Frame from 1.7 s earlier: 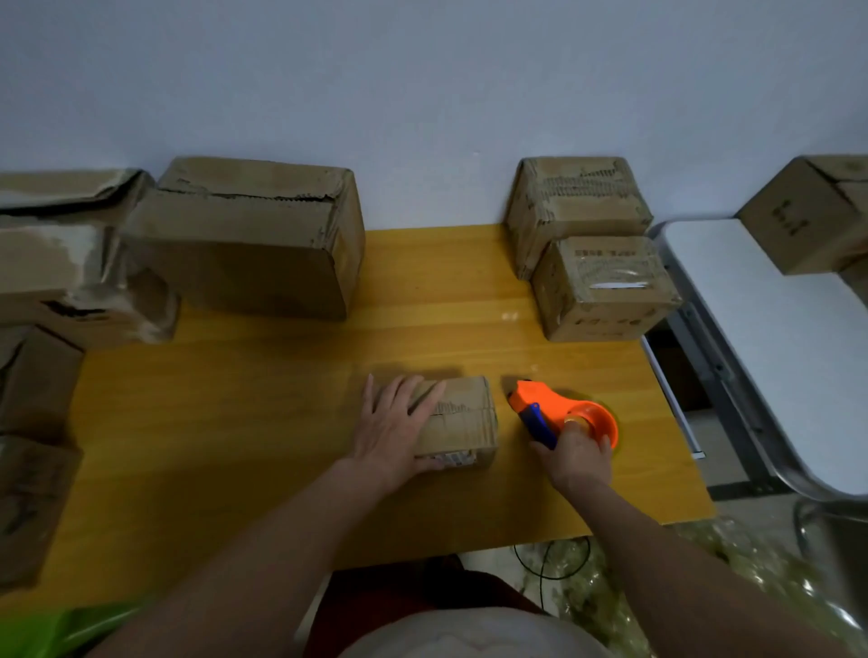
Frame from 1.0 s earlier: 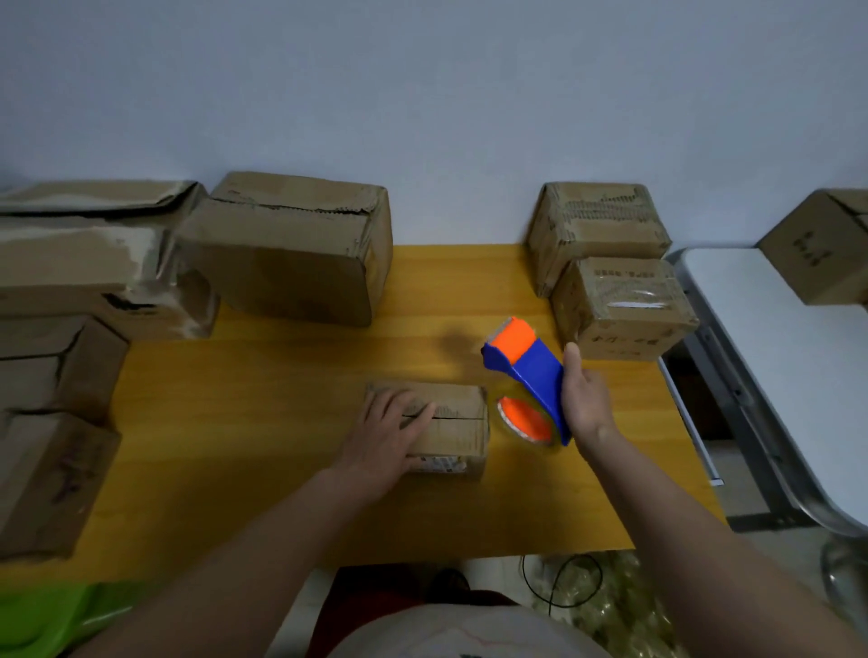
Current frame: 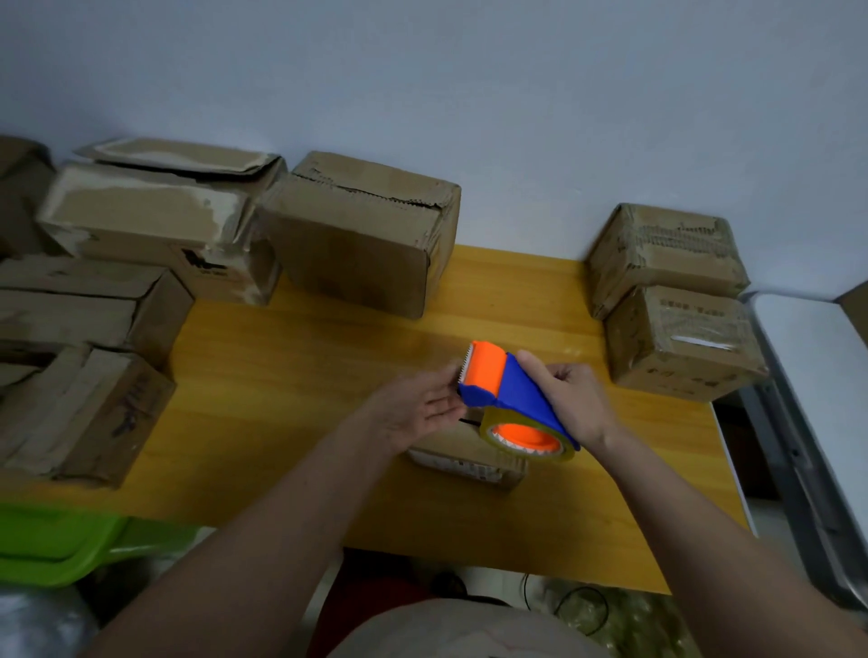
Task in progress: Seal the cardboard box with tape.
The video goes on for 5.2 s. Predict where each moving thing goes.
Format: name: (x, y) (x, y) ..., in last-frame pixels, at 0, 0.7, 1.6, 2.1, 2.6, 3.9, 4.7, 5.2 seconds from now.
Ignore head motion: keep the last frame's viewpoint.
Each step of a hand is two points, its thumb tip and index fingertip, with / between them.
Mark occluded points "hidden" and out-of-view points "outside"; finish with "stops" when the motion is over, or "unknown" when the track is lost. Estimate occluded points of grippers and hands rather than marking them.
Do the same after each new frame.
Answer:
small brown cardboard box: (468, 448) (468, 448) (468, 448) (468, 448) (468, 448) (464, 437) stops
orange and blue tape dispenser: (518, 399) (533, 424) (511, 418) (494, 415) (494, 418) (497, 417) (552, 424) (547, 426)
left hand: (457, 368)/(460, 379) (393, 384)/(397, 393) (387, 387)/(394, 396) (362, 382)/(372, 391) (372, 387)/(381, 400) (442, 441)/(393, 379) (458, 461)/(441, 365) (491, 468)/(476, 365)
right hand: (515, 353)/(535, 404) (510, 412)/(525, 424) (476, 399)/(518, 411) (460, 399)/(496, 412) (461, 402)/(499, 413) (462, 398)/(501, 410) (513, 411)/(553, 423) (510, 414)/(544, 421)

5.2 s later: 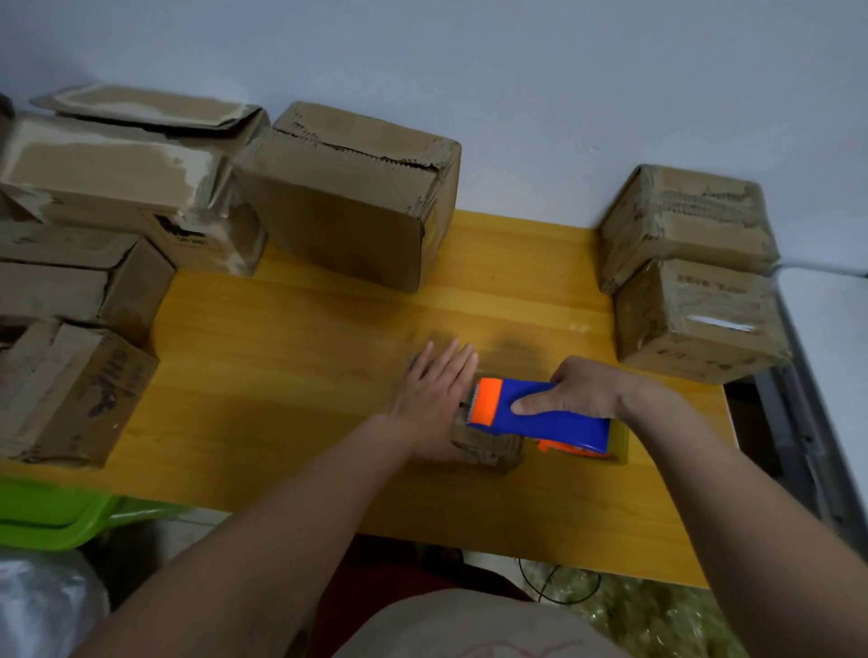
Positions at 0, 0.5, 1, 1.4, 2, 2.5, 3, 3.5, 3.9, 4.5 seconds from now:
orange and blue tape dispenser: (545, 417) (601, 433) (601, 435) (635, 449) (646, 461) (648, 448) (614, 440) (613, 449) stops
left hand: (484, 456)/(472, 346) (489, 455)/(479, 348) (519, 473)/(521, 361) (521, 468)/(522, 360) (545, 450)/(524, 362) (538, 417)/(515, 357) (486, 462)/(468, 355) (494, 441)/(457, 354) (504, 449)/(457, 354) (447, 396)/(393, 343)
right hand: (506, 402)/(543, 409) (567, 426)/(593, 436) (570, 425)/(592, 435) (612, 450)/(625, 455) (606, 450)/(647, 462) (626, 437)/(670, 455) (588, 457)/(621, 461) (502, 410)/(524, 378) (511, 394)/(503, 387) (508, 388)/(520, 364)

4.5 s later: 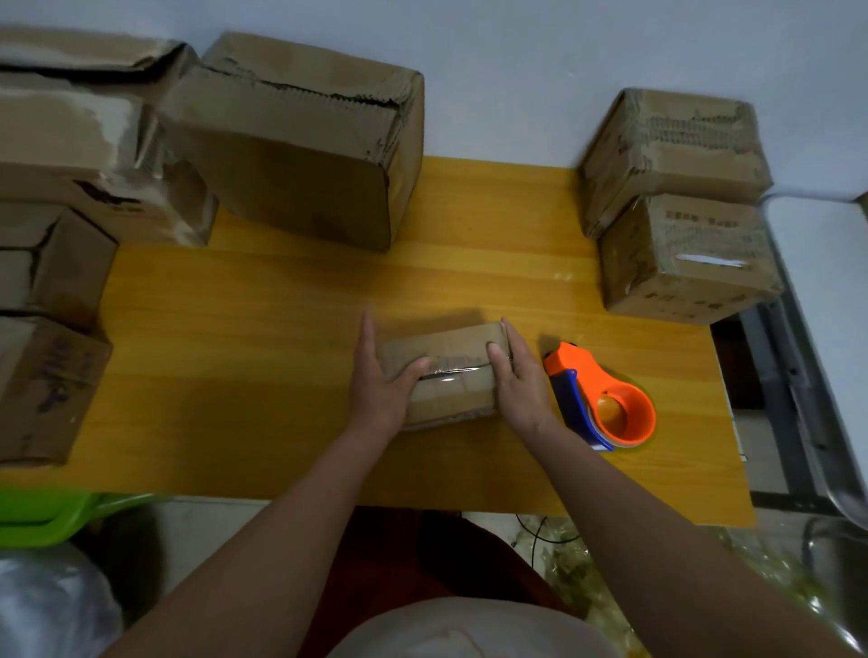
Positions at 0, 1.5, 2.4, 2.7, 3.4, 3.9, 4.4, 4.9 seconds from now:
small brown cardboard box: (445, 377) (461, 344) (465, 305) stops
orange and blue tape dispenser: (599, 399) (599, 399) (583, 373) (566, 390) (545, 418) (548, 399) (551, 364) (538, 351)
left hand: (427, 360)/(364, 309) (481, 416)/(439, 316) (476, 382)/(488, 320) (516, 313)/(520, 296) (477, 332)/(483, 345) (421, 331)/(426, 336) (403, 325)/(411, 328) (412, 321)/(425, 344)
right hand: (491, 346)/(503, 320) (501, 375)/(513, 380) (576, 402)/(584, 396) (582, 425)/(576, 418) (540, 416)/(524, 416) (513, 389)/(536, 389) (508, 356)/(541, 365) (492, 346)/(532, 342)

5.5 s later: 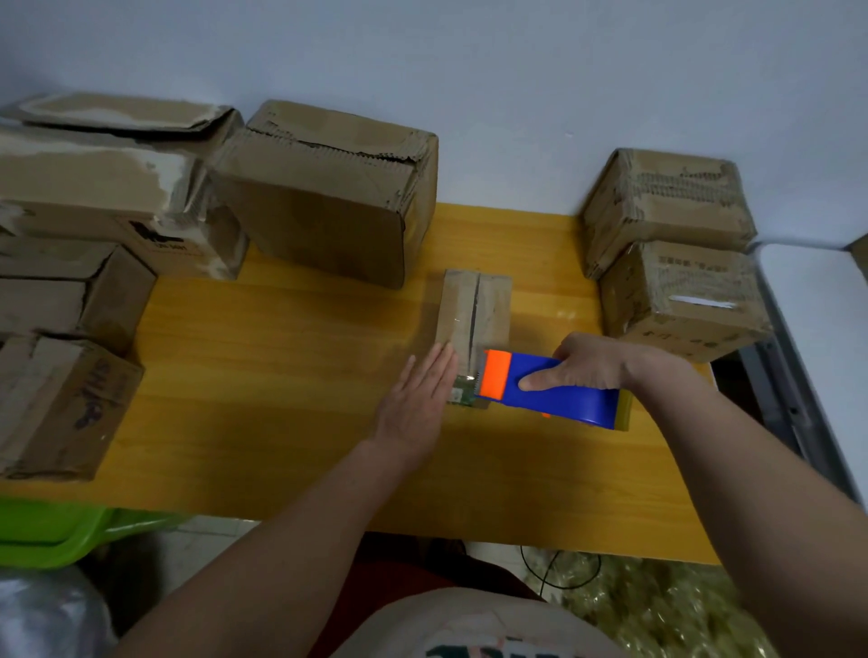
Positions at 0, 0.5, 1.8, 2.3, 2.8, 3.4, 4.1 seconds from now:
small brown cardboard box: (472, 335) (477, 336) (447, 342) (439, 353) (441, 366) (429, 372) (410, 395)
orange and blue tape dispenser: (555, 387) (584, 395) (584, 392) (562, 407) (582, 415) stops
left hand: (419, 397)/(455, 344) (462, 413)/(493, 346) (486, 423)/(475, 353) (463, 396)/(460, 336) (474, 407)/(460, 354) (468, 408)/(456, 319) (427, 426)/(402, 333)
right hand: (518, 385)/(554, 390) (544, 390)/(579, 396) (579, 385)/(613, 402) (568, 384)/(573, 386) (500, 343)/(491, 336) (476, 357)/(483, 334) (427, 360)/(435, 348)

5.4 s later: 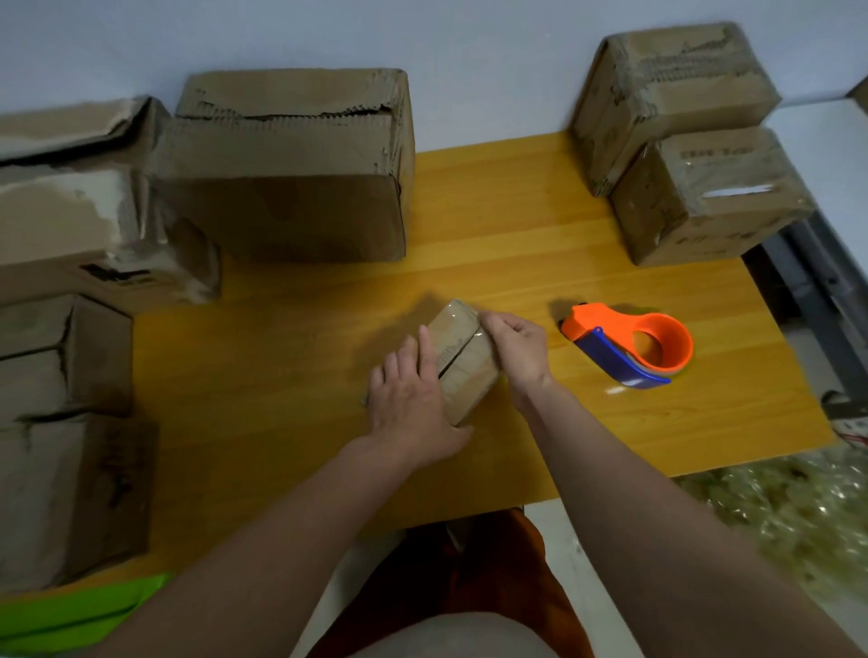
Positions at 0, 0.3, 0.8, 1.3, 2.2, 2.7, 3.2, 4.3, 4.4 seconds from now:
small brown cardboard box: (438, 368) (437, 368) (443, 373) (443, 372) (471, 399) (482, 366) (471, 371) (478, 385) (478, 385)
orange and blue tape dispenser: (628, 343) (628, 343) (628, 343) (628, 343) (628, 343) (624, 335) (604, 325) (582, 329) (586, 332)
left hand: (475, 421)/(421, 317) (464, 425)/(422, 320) (478, 424)/(423, 329) (481, 423)/(417, 330) (460, 422)/(471, 363) (528, 396)/(470, 305) (516, 403)/(450, 313) (548, 253)/(559, 254) (548, 263)/(557, 262)
right hand: (478, 316)/(472, 328) (508, 296)/(479, 315) (480, 312)/(508, 284) (503, 336)/(528, 322) (518, 357)/(483, 354) (597, 341)/(620, 328) (619, 350)/(631, 352) (649, 375)/(603, 356) (655, 384)/(603, 362)

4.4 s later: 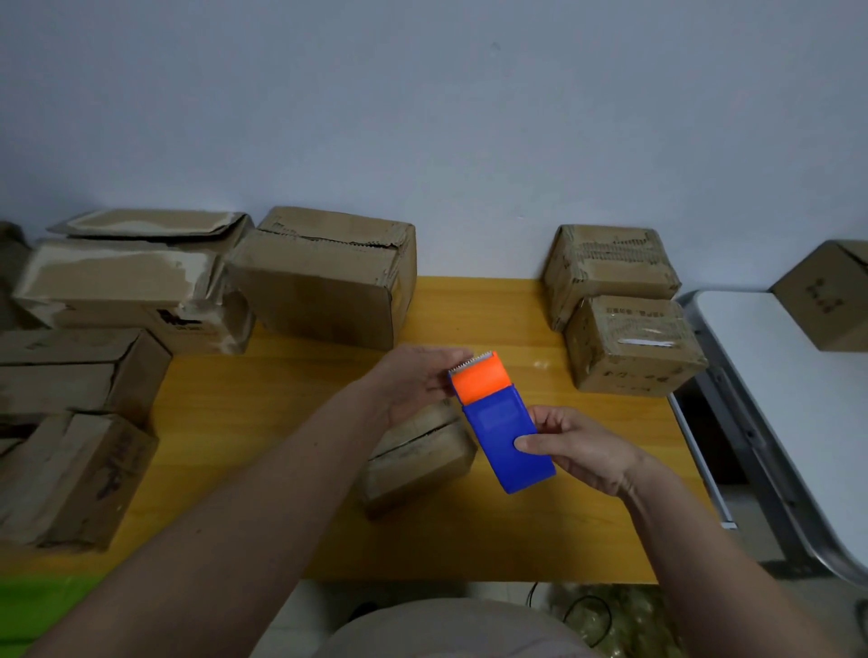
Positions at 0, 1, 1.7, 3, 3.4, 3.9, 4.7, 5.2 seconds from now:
orange and blue tape dispenser: (500, 421) (517, 432) (511, 456) (491, 449) (492, 449) (534, 511) (558, 519) (554, 462)
left hand: (462, 358)/(472, 359) (471, 381)/(471, 378) (441, 374)/(445, 371) (428, 399)/(439, 375) (444, 476)/(447, 395) (447, 478)/(447, 394) (474, 430)/(433, 384) (481, 453)/(436, 384)
right hand: (515, 451)/(499, 439) (511, 458)/(512, 446) (497, 452)/(502, 465) (474, 448)/(487, 462) (477, 447)/(487, 454) (522, 509)/(530, 524) (532, 510)/(554, 519) (543, 480)/(562, 475)

